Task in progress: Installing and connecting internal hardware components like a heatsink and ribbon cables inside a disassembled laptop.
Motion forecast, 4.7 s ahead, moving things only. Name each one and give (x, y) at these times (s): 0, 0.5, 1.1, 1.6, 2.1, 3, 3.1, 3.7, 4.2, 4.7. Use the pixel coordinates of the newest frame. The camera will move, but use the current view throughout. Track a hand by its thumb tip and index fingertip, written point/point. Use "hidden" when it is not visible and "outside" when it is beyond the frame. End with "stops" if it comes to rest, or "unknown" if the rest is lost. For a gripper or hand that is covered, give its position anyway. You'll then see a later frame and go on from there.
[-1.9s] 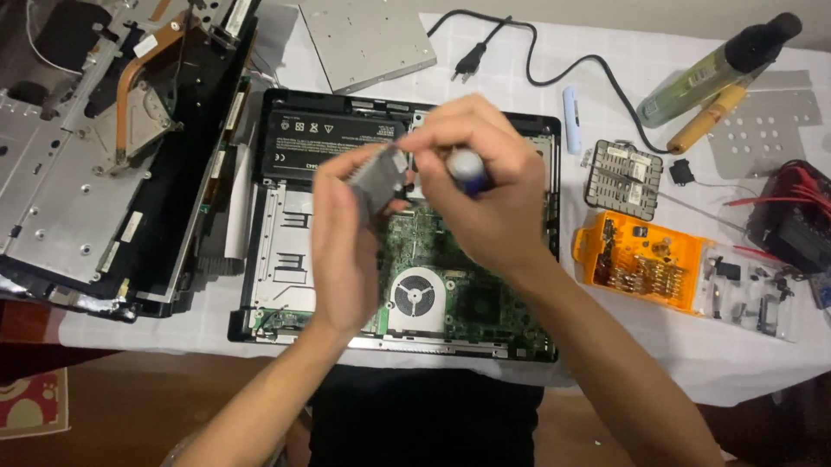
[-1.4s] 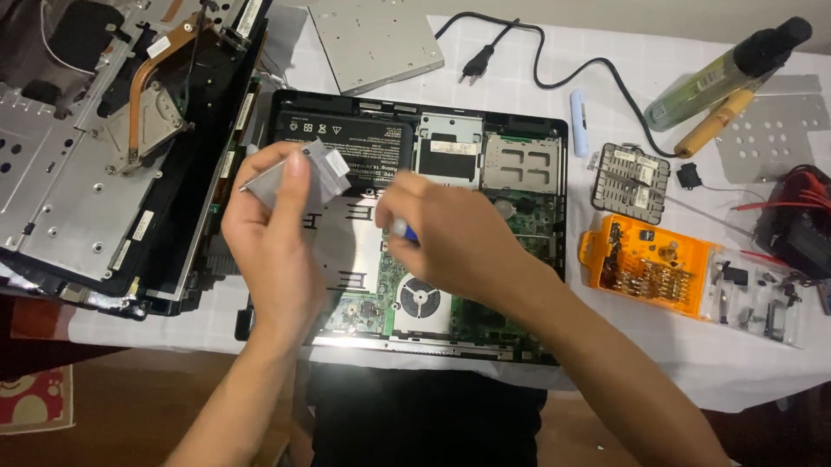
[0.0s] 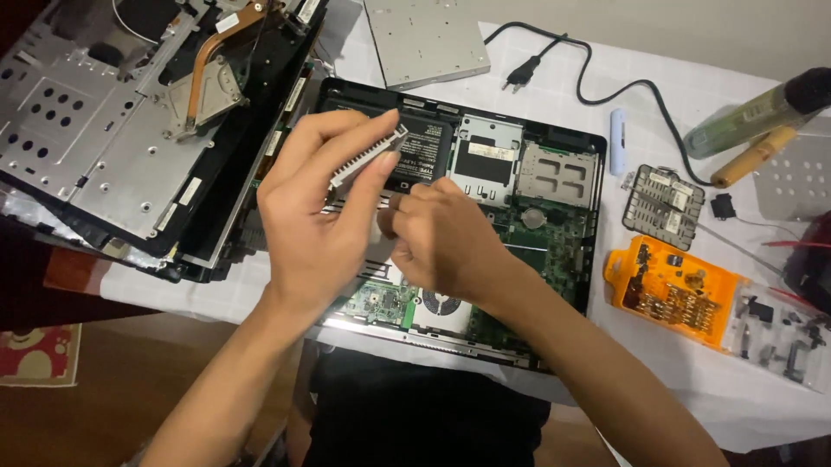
silver finned heatsink: (365, 158) (356, 160) (321, 165) (397, 217) (436, 231) (463, 225) (470, 225) (501, 228) (496, 222) (509, 226)
blue-handled screwdriver: hidden hidden (433, 179) hidden hidden (513, 235) stops
left hand: (385, 151)/(390, 116) (380, 153)/(383, 112) (340, 155)/(334, 120) (417, 204)/(429, 188) (463, 220)/(472, 207) (480, 214)/(494, 212) (487, 214)/(500, 213) (514, 218)/(532, 219) (505, 218)/(528, 196) (513, 233)/(534, 197)
right hand: (407, 242)/(415, 247) (402, 263)/(398, 254) (398, 186)/(389, 176) (446, 207)/(461, 188) (483, 220)/(499, 196) (513, 225)/(552, 200) (521, 228)/(558, 200) (546, 231)/(580, 203) (546, 238)/(587, 227) (543, 238)/(583, 236)

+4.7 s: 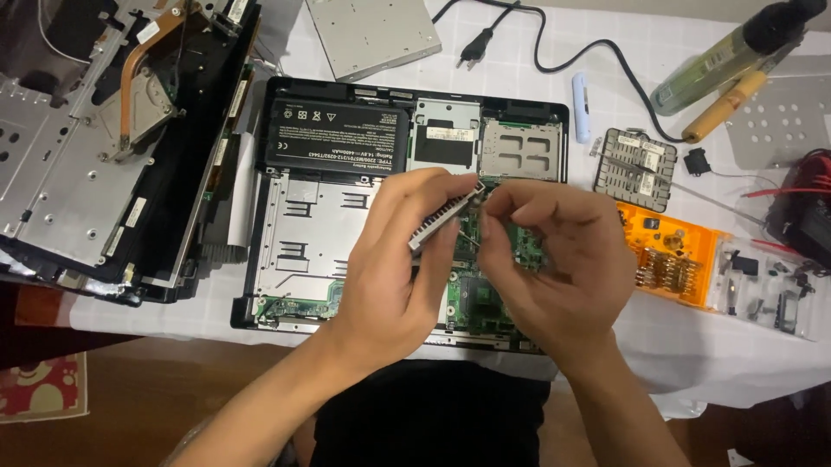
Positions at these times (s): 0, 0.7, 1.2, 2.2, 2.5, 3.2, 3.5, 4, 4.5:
silver finned heatsink: (444, 217) (445, 227) (442, 235) (437, 232) (435, 231) (437, 218) (439, 216) (438, 220) (437, 224)
left hand: (446, 224)/(468, 183) (451, 225)/(468, 184) (440, 223)/(465, 195) (440, 219)/(462, 194) (437, 217)/(462, 194) (438, 209)/(457, 181) (442, 210)/(458, 184) (450, 213)/(469, 200) (457, 205)/(467, 199)
right hand: (488, 224)/(523, 218) (483, 220)/(529, 212) (484, 213)/(505, 209) (482, 208)/(490, 215) (485, 216)/(498, 202) (466, 219)/(475, 192) (470, 212)/(478, 201) (485, 217)/(511, 198) (491, 213)/(522, 191)

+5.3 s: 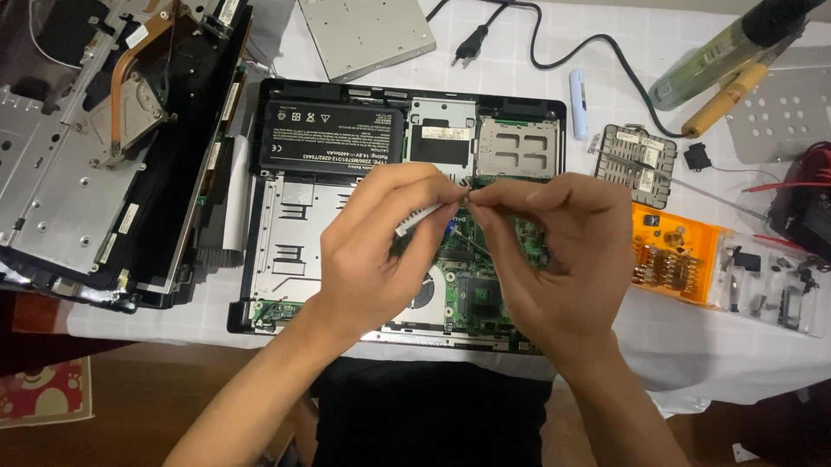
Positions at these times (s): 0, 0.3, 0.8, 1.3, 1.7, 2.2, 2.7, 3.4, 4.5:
silver finned heatsink: (422, 217) (415, 217) (434, 224) (439, 229) (440, 241) (464, 217) (472, 206) (468, 212) (436, 231)
left hand: (444, 200)/(456, 191) (436, 200)/(446, 177) (438, 228)/(455, 180) (445, 227)/(459, 189) (443, 230)/(465, 204) (436, 228)/(475, 209) (447, 261)/(468, 221) (448, 227)/(441, 212) (451, 214)/(448, 201)
right hand: (482, 217)/(538, 201) (474, 219)/(535, 211) (484, 222)/(546, 229) (491, 217)/(547, 229) (484, 220)/(529, 205) (483, 225)/(495, 211) (487, 223)/(500, 200) (490, 229)/(536, 237) (476, 222)/(523, 212)

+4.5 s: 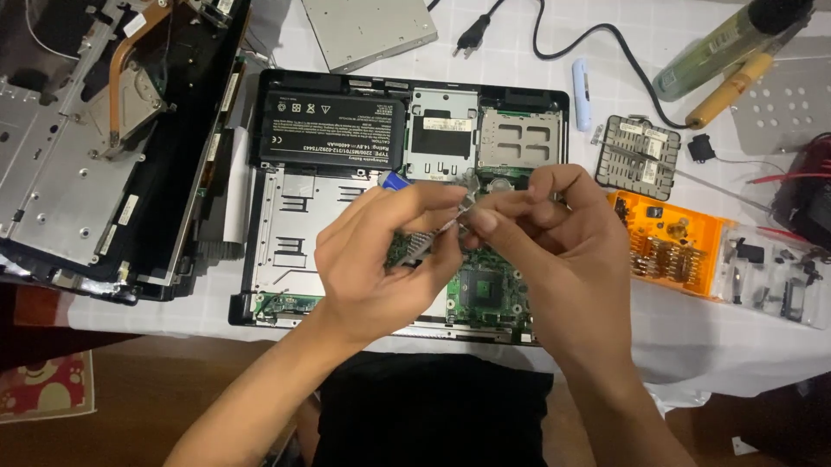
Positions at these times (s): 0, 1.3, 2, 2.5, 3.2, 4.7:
silver finned heatsink: (439, 226) (442, 232) (448, 225) (446, 223) (466, 216) (474, 218)
left hand: (453, 209)/(451, 195) (452, 220)/(450, 221) (457, 210)/(451, 220) (452, 214)/(434, 232) (465, 217)/(444, 238) (450, 243)/(446, 260)
right hand: (479, 216)/(527, 206) (491, 224)/(535, 221) (484, 223)/(541, 220) (475, 229)/(529, 190) (491, 224)/(548, 219) (507, 234)/(556, 262)

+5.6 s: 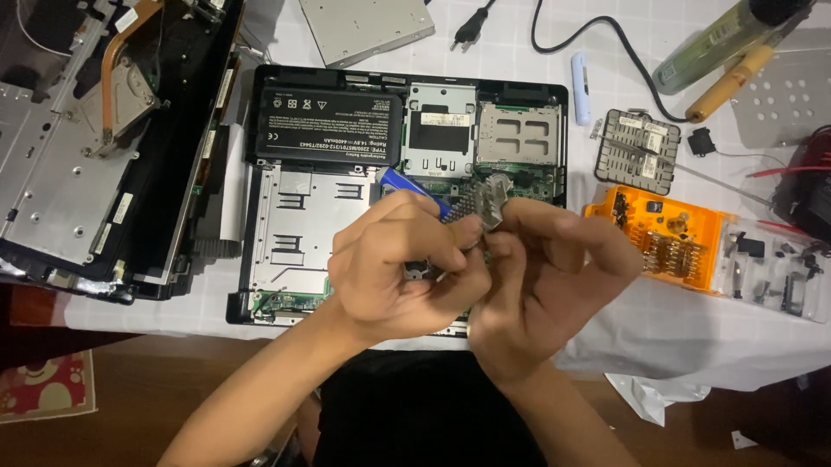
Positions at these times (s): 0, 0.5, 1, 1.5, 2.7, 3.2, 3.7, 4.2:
silver finned heatsink: (473, 215) (469, 216) (472, 219) (475, 219) (496, 217) (498, 218) (488, 218) (488, 228)
left hand: (467, 229)/(446, 252) (459, 230)/(428, 248) (463, 239)/(437, 263) (468, 234)/(448, 270) (477, 215)/(461, 182) (475, 214)/(465, 193) (468, 219)/(442, 214) (445, 225)/(421, 243)
right hand: (510, 240)/(564, 238) (497, 237)/(565, 225) (496, 243)/(558, 225) (509, 240)/(560, 245) (503, 224)/(496, 187) (487, 239)/(491, 194) (473, 235)/(476, 194) (464, 241)/(461, 205)

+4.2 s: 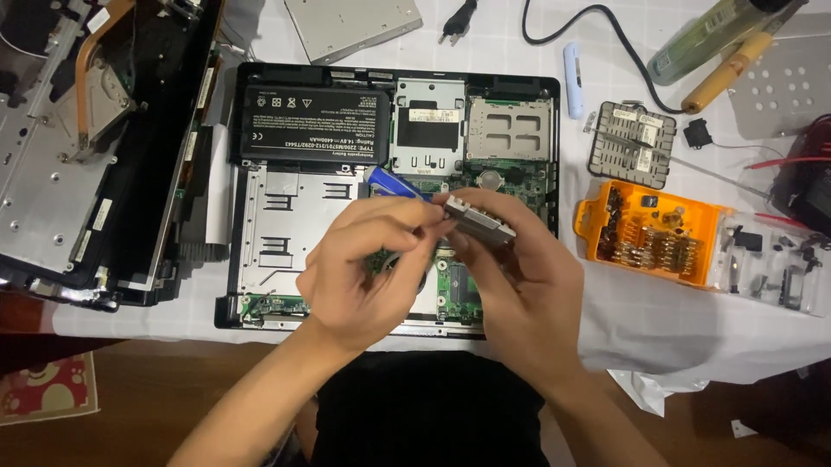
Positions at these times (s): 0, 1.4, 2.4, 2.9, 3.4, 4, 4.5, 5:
silver finned heatsink: (478, 223) (467, 234) (435, 242) (492, 236) (608, 254) (645, 239) (640, 238) (645, 226)
left hand: (433, 221)/(407, 240) (345, 201)/(349, 191) (402, 215)/(427, 213) (477, 215)/(485, 211) (596, 242)/(591, 242) (632, 229)/(647, 221) (619, 231)/(632, 217) (611, 192)/(629, 180)
right hand: (454, 236)/(450, 200) (457, 239)/(443, 214) (422, 245)/(415, 208) (485, 239)/(476, 194) (609, 244)/(584, 221) (641, 226)/(624, 201) (632, 225)/(626, 203) (626, 214)/(604, 195)

